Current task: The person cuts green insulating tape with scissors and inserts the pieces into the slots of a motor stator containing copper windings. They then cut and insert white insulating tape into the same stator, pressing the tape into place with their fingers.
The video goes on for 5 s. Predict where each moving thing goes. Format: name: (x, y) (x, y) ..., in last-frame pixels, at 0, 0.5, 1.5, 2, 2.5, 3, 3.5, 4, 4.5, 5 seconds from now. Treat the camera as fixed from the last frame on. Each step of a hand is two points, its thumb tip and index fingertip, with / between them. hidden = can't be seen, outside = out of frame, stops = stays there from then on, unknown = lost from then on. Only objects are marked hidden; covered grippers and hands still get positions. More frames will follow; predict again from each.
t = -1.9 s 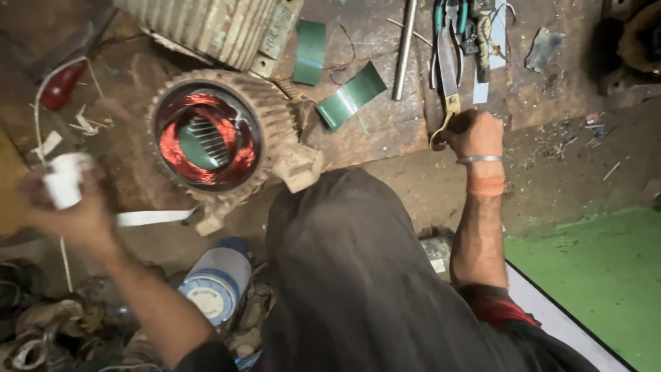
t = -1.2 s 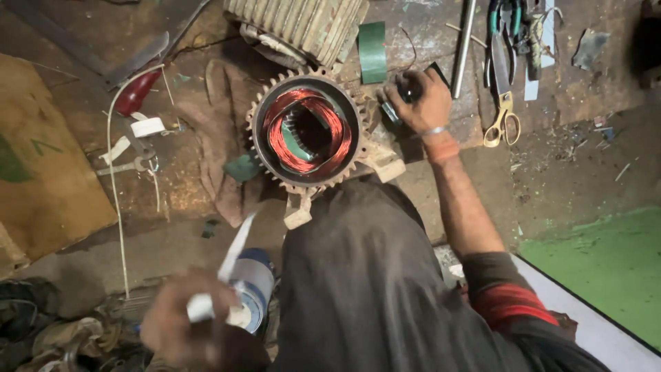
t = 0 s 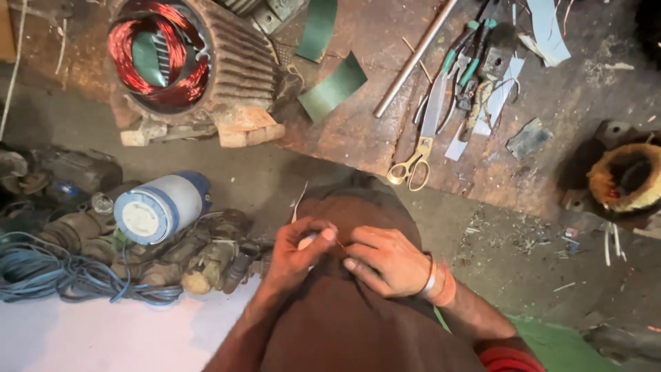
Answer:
white cloth tape strip: (304, 241) (310, 218) (348, 182) (366, 187) (369, 182) (369, 180) (375, 171) (380, 162) (437, 165) (371, 178)
left hand: (331, 231)/(334, 229) (335, 204)/(334, 196) (383, 171)/(375, 163) (394, 185)/(384, 183) (399, 164)/(383, 172) (380, 164)/(378, 163) (377, 172)/(373, 156) (355, 157)/(365, 145) (354, 146)/(369, 143) (271, 128)/(306, 109)
right hand: (349, 266)/(351, 258) (374, 231)/(372, 224) (386, 172)/(383, 171) (407, 160)/(407, 156) (397, 171)/(397, 160) (392, 186)/(384, 173) (389, 184)/(376, 166) (394, 165)/(395, 159) (572, 157)/(548, 138) (455, 231)/(467, 229)

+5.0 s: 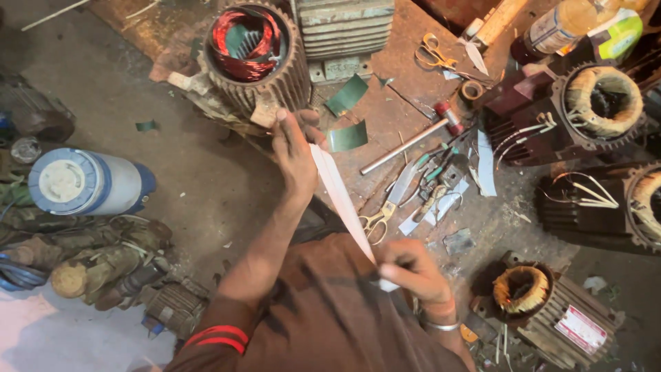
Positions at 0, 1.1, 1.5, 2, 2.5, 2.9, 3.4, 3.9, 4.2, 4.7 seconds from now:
white cloth tape strip: (339, 196) (329, 227) (286, 253) (289, 227) (287, 236) (284, 244) (191, 247) (263, 230) (294, 245) (144, 215)
thin copper wire needle: hidden (370, 225) hidden hidden hidden (332, 294) (328, 292) (325, 290) (324, 289) hidden
left hand: (281, 117)/(312, 122) (314, 256)/(326, 221) (308, 265)/(313, 258) (309, 224)/(309, 223) (335, 237)/(328, 234) (302, 299)/(308, 287) (175, 280)/(184, 261) (288, 271)/(292, 263) (292, 288)/(297, 280) (153, 222)/(143, 214)
right hand: (389, 272)/(398, 278) (365, 242)/(378, 246) (371, 247)/(395, 254) (430, 184)/(440, 197) (343, 242)/(340, 224) (354, 297)/(351, 301) (393, 301)/(388, 311) (335, 266)/(330, 252) (346, 298)/(353, 305) (463, 248)/(450, 257)

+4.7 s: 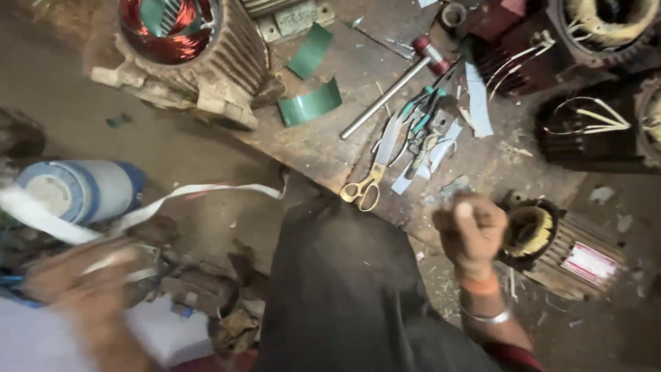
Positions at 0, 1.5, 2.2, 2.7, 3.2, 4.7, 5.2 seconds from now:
white cloth tape strip: (108, 232) (193, 255) (316, 207) (306, 204) (278, 195) (287, 196) (279, 198)
thin copper wire needle: hidden hidden hidden hidden (322, 186) (336, 186) hidden
left hand: (118, 239)/(109, 230) outside (280, 182)/(279, 180) (260, 178)/(250, 175) (302, 207)/(300, 201) (317, 208)/(326, 204) (297, 210)/(301, 207)
right hand: (454, 204)/(442, 214) (379, 193)/(380, 173) (341, 213)/(340, 200) (360, 208)/(358, 197) (358, 195)/(360, 187) (360, 177)/(360, 172) (445, 146)/(442, 148)

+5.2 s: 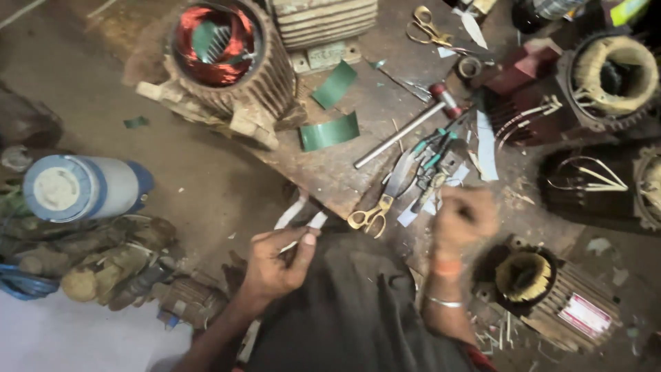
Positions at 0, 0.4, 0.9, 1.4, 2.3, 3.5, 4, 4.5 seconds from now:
white cloth tape strip: (294, 222) (309, 242) (309, 232) (296, 216) (147, 94) (155, 73) (158, 62) (133, 84)
thin copper wire needle: hidden hidden hidden hidden (237, 130) (175, 69) (170, 61) hidden
left hand: (310, 236)/(313, 233) (333, 250)/(327, 255) (330, 238)/(323, 249) (320, 229)/(320, 238) (158, 139)/(175, 138) (117, 56)/(153, 76) (134, 49)/(162, 67) (126, 88)/(148, 94)
right hand: (453, 190)/(451, 191) (338, 242)/(331, 230) (339, 239)/(334, 232) (334, 225)/(330, 220) (296, 107)/(315, 119) (186, 43)/(196, 37) (195, 61)/(198, 51) (200, 54)/(206, 53)

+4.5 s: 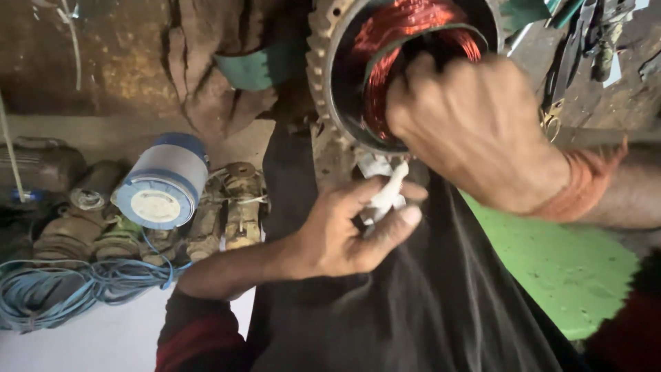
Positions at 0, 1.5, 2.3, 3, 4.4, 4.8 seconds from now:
white cloth tape strip: (384, 194) (382, 152) (383, 148) (391, 133) (346, 195) (300, 150)
left hand: (408, 216)/(411, 195) (402, 148)/(377, 142) (398, 146)/(386, 147) (410, 164)/(402, 149) (292, 313)/(311, 236) (235, 271)/(240, 176)
right hand: (421, 92)/(430, 85) (397, 88)/(405, 76) (433, 90)/(417, 75) (401, 173)/(406, 146) (361, 215)/(393, 164) (450, 235)/(445, 243)

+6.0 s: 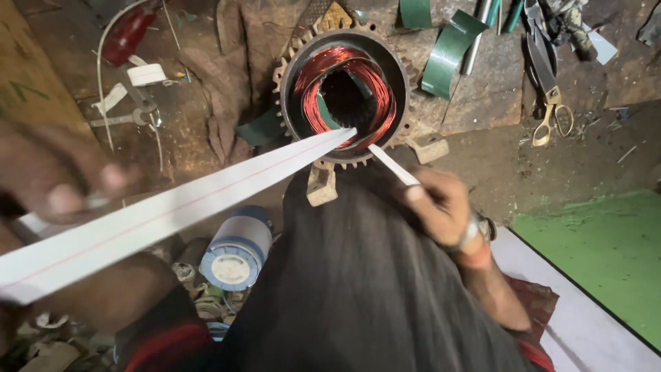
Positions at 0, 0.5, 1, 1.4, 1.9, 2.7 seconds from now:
white cloth tape strip: (238, 184) (380, 158) (329, 131) (353, 142) (369, 162) (359, 216)
left hand: (138, 169)/(139, 161) (356, 122)/(364, 99) (306, 144)/(299, 114) (360, 163)/(348, 153) (365, 153)/(376, 142) (337, 172)/(364, 163)
right hand: (407, 192)/(401, 194) (549, 268)/(540, 278) (383, 202)/(383, 181) (402, 194)/(411, 194) (382, 206)/(391, 203) (389, 196)/(400, 194)

